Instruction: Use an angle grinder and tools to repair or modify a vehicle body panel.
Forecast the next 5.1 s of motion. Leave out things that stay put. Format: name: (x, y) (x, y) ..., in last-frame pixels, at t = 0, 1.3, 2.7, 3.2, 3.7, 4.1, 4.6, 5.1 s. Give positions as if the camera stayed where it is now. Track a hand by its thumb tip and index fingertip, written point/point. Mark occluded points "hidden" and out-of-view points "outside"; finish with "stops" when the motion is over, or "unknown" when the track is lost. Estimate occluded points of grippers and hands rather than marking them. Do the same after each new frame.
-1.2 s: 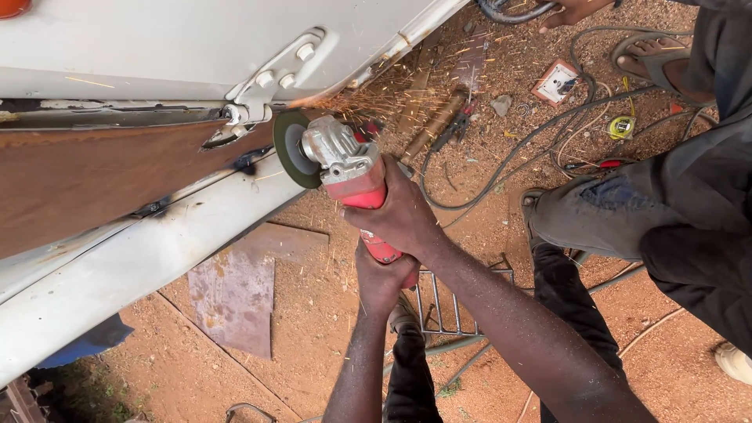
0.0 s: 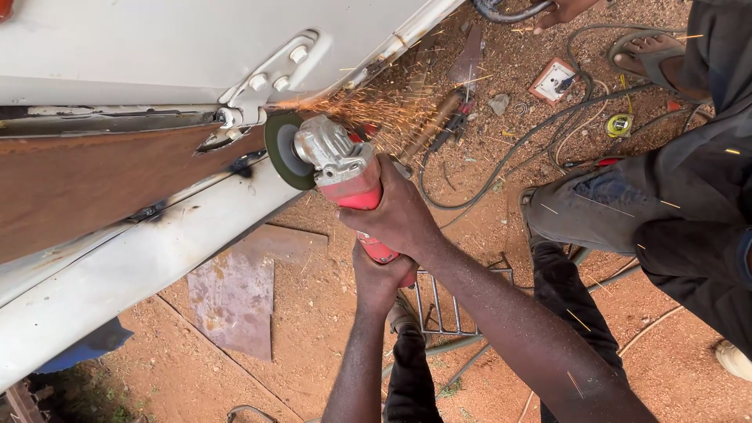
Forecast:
red angle grinder: (351, 192) (389, 206) (352, 176) stops
left hand: (413, 252)/(390, 228) (236, 190)/(196, 144) (152, 151)/(161, 157) (154, 162)/(163, 162) (154, 166)/(165, 162) (157, 167)/(166, 162) (151, 171)/(166, 168) (160, 173)/(171, 166)
right hand: (341, 216)/(359, 166) (376, 228)/(391, 167) (346, 202)/(359, 148) stops

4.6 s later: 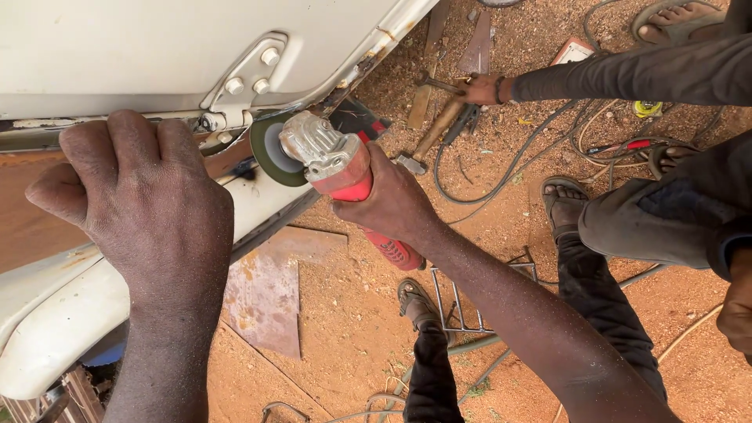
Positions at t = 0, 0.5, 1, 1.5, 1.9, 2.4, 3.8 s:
red angle grinder: (342, 183) (343, 183) (350, 189) (349, 196) (345, 193) (339, 191) (443, 302)
left hand: (143, 192)/(158, 188) (151, 194)/(162, 186) (150, 193)/(163, 187) (148, 202)/(159, 193) (143, 194)/(153, 184) (146, 198)/(155, 185) (451, 396)/(457, 384)
right hand: (337, 211)/(352, 157) (337, 211)/(355, 157) (342, 214)/(358, 154) (341, 222)/(356, 162) (336, 220)/(355, 157) (334, 220)/(352, 154) (438, 286)/(429, 292)

